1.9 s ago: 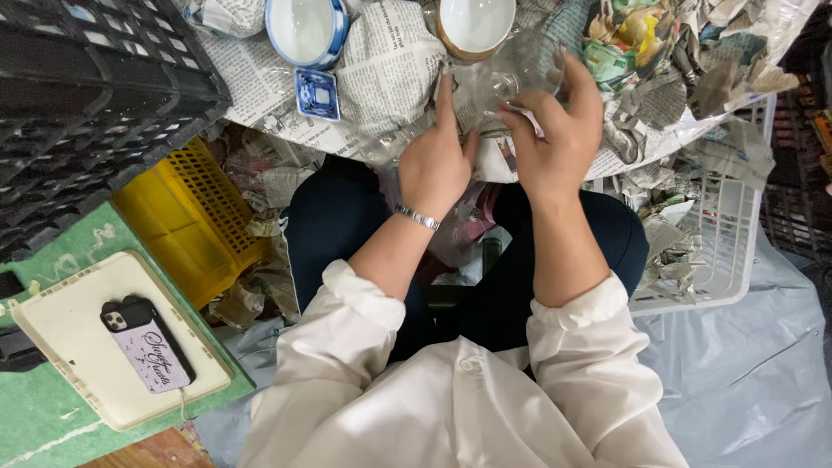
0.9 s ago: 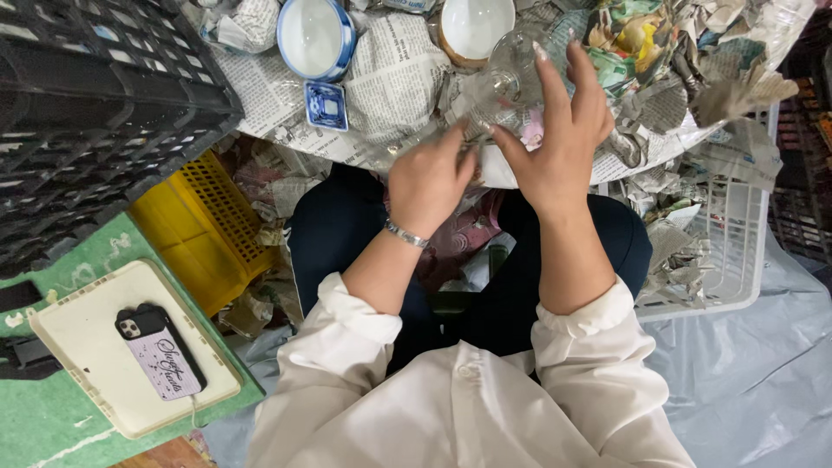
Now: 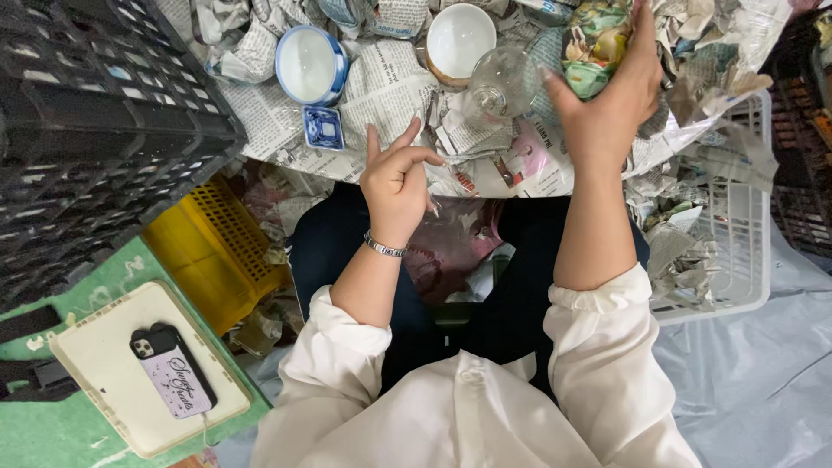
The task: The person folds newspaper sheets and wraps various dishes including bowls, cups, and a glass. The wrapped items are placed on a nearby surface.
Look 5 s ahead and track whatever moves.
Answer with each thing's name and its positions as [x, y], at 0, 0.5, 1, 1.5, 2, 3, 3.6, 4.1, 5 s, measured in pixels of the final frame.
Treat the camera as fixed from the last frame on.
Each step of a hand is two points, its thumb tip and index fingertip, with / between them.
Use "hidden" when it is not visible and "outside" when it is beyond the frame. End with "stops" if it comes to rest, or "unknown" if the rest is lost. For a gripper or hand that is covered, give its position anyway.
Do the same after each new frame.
white bowl with thin blue rim: hidden hidden hidden [477, 156] [460, 175] [478, 184] [526, 83] [500, 80] hidden
green colour-printed newspaper sheet: [601, 49] [682, 80] [495, 182] [481, 183] [455, 204] [412, 196] [368, 131] [376, 132] [527, 310]
left hand: [415, 160]/[435, 159] [435, 172]/[430, 138] [452, 199]/[452, 157] [417, 181]/[417, 155] [398, 182]/[407, 162] [395, 184]/[395, 156] [360, 169]/[339, 165] [342, 180]/[347, 163] [510, 387]/[515, 335]
right hand: [553, 83]/[647, 19] [702, 124]/[743, 94] [565, 182]/[537, 154] [570, 196]/[598, 156] [502, 198]/[487, 173] [524, 173]/[517, 164] [555, 91]/[586, 44] [536, 101]/[552, 62] [569, 315]/[568, 284]

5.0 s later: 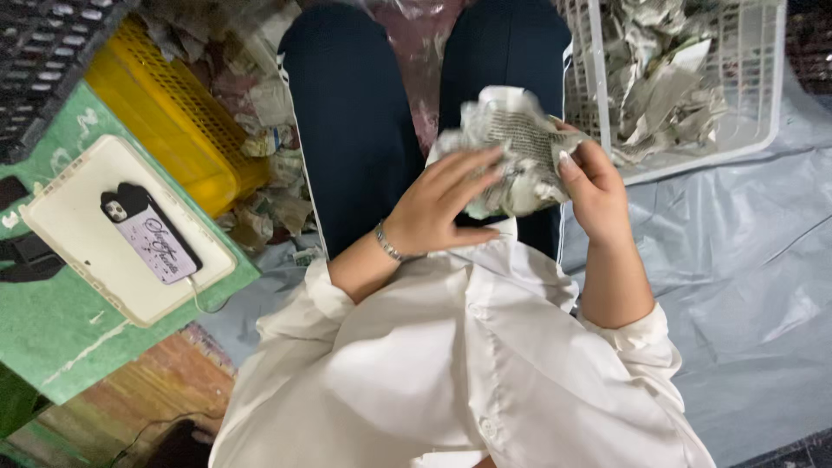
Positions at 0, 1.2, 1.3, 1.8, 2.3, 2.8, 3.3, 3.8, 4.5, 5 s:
green colour-printed newspaper sheet: [512, 153] [518, 171] [519, 174] [538, 174] [548, 157] [541, 153] [529, 146] [544, 156] [543, 154] [526, 149]
left hand: [492, 236]/[494, 168] [461, 187]/[462, 179] [471, 208]/[473, 188] [478, 206]/[501, 186] [503, 179]/[516, 154] [515, 166]/[509, 167] [528, 206]/[562, 190] [534, 202]/[547, 143] [547, 209]/[569, 152] [543, 210]/[572, 158]
right hand: [562, 161]/[562, 127] [567, 202]/[575, 183] [562, 212]/[566, 194] [585, 207]/[578, 173] [580, 178]/[637, 144] [538, 180]/[552, 170] [563, 161]/[568, 158] [582, 155]/[587, 142] [588, 169]/[612, 168] [556, 166]/[563, 127]

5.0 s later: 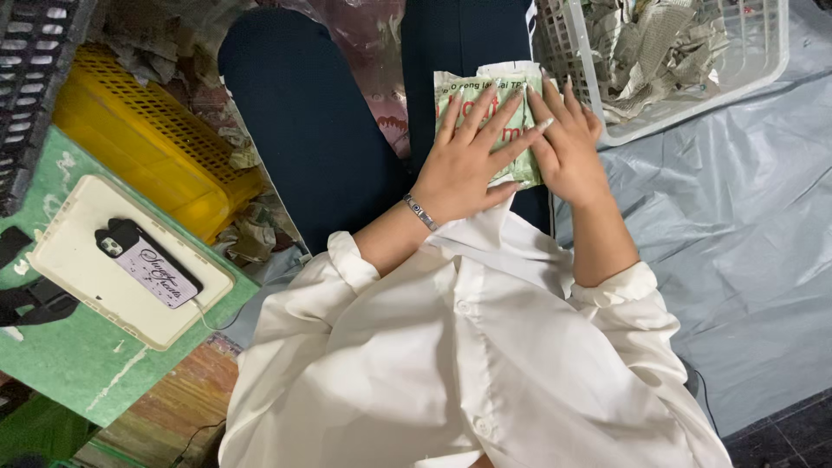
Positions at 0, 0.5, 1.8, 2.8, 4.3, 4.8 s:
green colour-printed newspaper sheet: [494, 124] [503, 119] [504, 117] [481, 106] [476, 109] [471, 112]
left hand: [520, 185]/[540, 127] [519, 180]/[535, 123] [524, 174]/[529, 113] [503, 180]/[488, 115] [487, 151]/[492, 77] [434, 179]/[464, 142]
right hand: [530, 135]/[532, 93] [576, 141]/[557, 128] [561, 158]/[557, 142] [506, 168]/[508, 126] [531, 146]/[492, 134] [518, 164]/[486, 141]

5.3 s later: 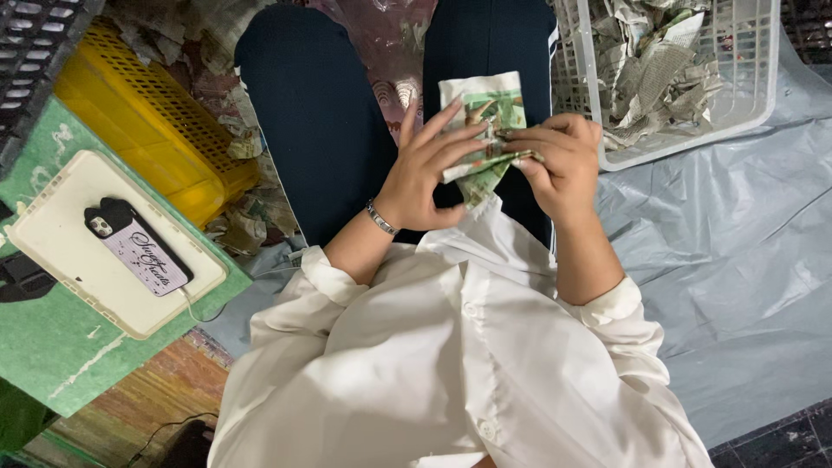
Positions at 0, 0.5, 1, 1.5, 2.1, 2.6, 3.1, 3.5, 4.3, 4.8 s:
green colour-printed newspaper sheet: [484, 135] [508, 149] [504, 132] [504, 122] [442, 38] outside outside outside outside outside
left hand: [468, 204]/[485, 144] [482, 191]/[502, 168] [477, 165]/[478, 164] [477, 110]/[448, 73] [409, 52]/[411, 34] outside outside outside outside outside
right hand: [511, 160]/[510, 144] [521, 182]/[514, 174] [535, 157]/[539, 149] [527, 122]/[549, 124] [486, 36]/[516, 26] outside outside outside outside outside

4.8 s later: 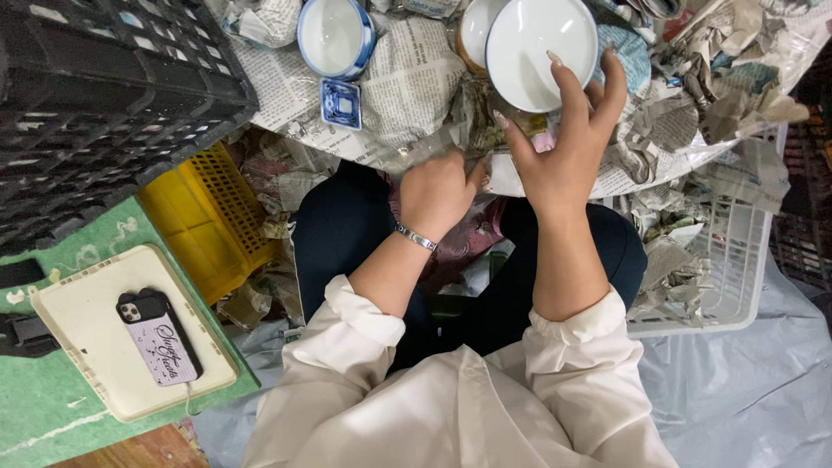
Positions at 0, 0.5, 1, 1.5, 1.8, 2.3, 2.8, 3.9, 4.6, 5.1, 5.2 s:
white bowl with thin blue rim: [542, 52] [517, 61] stops
newspaper sheet with blue headline: hidden hidden outside outside outside [459, 218] [462, 211] [421, 189] [431, 180] [466, 192] [480, 214]
brown cup with white interior: hidden hidden hidden hidden hidden hidden hidden [435, 206] [656, 146] [645, 150] [645, 150]
left hand: [487, 161]/[459, 173] [427, 109]/[389, 52] outside outside outside [447, 239]/[433, 195] [408, 207]/[424, 176] [371, 180]/[390, 177] [355, 174]/[376, 161] [398, 176]/[406, 159] [423, 192]/[429, 171]
right hand: [510, 124]/[555, 73] [507, 117]/[578, 68] [534, 109]/[590, 62] [566, 97]/[607, 64] [559, 133]/[603, 105] [494, 217]/[499, 188] [514, 194]/[492, 174] [437, 249]/[450, 228] [619, 168]/[647, 174] [576, 208]/[627, 182] [535, 260]/[587, 227]

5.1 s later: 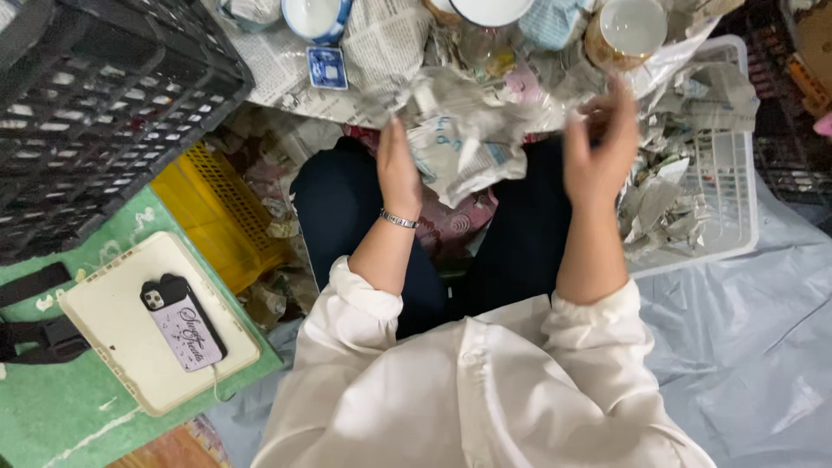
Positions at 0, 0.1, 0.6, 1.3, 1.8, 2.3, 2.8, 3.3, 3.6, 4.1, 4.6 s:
newspaper sheet with blue headline: [462, 133] [478, 150] [536, 261] [527, 257] [538, 254] [553, 247] [545, 265] [538, 267] [531, 277] [555, 290] [528, 255]
left hand: [394, 126]/[399, 112] [420, 135]/[423, 119] [501, 224]/[489, 188] [546, 320]/[548, 295] [531, 283]/[557, 244] [523, 292]/[564, 275] [516, 309]/[544, 241] [472, 298]/[503, 284] [458, 290]/[503, 282] [484, 302]/[518, 285] [487, 268]/[471, 276]
right hand: [570, 117]/[615, 75] [537, 172]/[583, 122] [572, 243]/[590, 216] [584, 276]/[593, 266] [589, 294]/[575, 256] [605, 211]/[595, 210] [571, 281]/[569, 281] [588, 298]/[589, 297] [591, 313]/[586, 299] [575, 326]/[569, 295] [585, 278]/[577, 276]

